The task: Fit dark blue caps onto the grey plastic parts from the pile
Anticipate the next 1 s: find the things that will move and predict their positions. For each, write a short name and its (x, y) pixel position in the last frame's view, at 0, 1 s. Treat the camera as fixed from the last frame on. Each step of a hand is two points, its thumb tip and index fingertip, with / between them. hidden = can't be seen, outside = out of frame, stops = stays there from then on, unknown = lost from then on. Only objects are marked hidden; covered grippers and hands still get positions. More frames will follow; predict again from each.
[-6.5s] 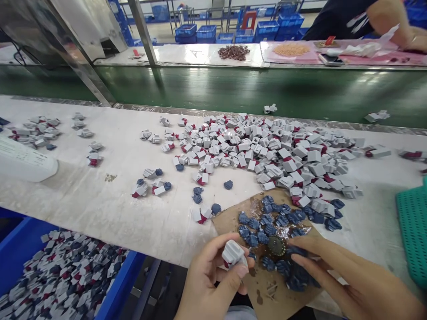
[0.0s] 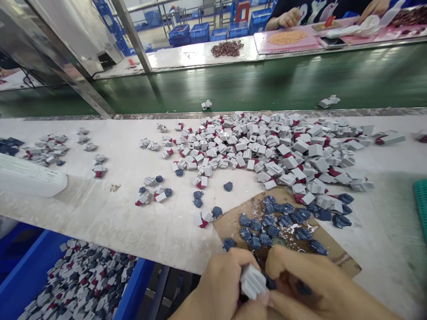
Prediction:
grey plastic part: (253, 282) (255, 249)
dark blue cap: (270, 282) (265, 264)
left hand: (263, 286)/(258, 270) (243, 223)/(263, 239)
right hand: (270, 281)/(279, 291) (254, 181)/(220, 230)

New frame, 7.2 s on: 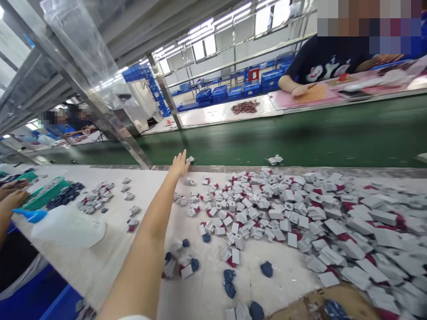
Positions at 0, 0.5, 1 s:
grey plastic part: (190, 160) (185, 162) outside
left hand: (193, 160)/(187, 156) (192, 164)/(187, 167) outside

